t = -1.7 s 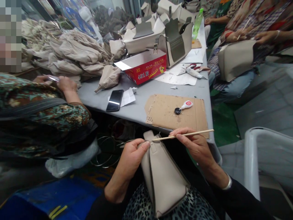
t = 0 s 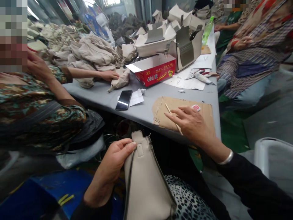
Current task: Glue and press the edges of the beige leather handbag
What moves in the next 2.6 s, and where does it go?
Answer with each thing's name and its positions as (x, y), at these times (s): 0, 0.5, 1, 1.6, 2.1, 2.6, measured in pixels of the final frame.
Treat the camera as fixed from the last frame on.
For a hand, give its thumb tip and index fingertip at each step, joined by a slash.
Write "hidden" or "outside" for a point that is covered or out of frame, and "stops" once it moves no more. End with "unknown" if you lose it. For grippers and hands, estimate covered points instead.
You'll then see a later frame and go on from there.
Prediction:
beige leather handbag: (146, 182) (145, 203) (145, 210) (147, 207) (146, 206) (150, 202)
left hand: (139, 143)/(137, 150) (143, 158)/(142, 164) (145, 163)/(142, 169) (144, 161)/(140, 167) (142, 164)/(136, 172) (140, 160)/(135, 171)
right hand: (174, 121)/(165, 116) (152, 155)/(148, 157) (153, 166)/(150, 167) (148, 166)/(157, 167) (144, 168)/(153, 167) (142, 162)/(145, 160)

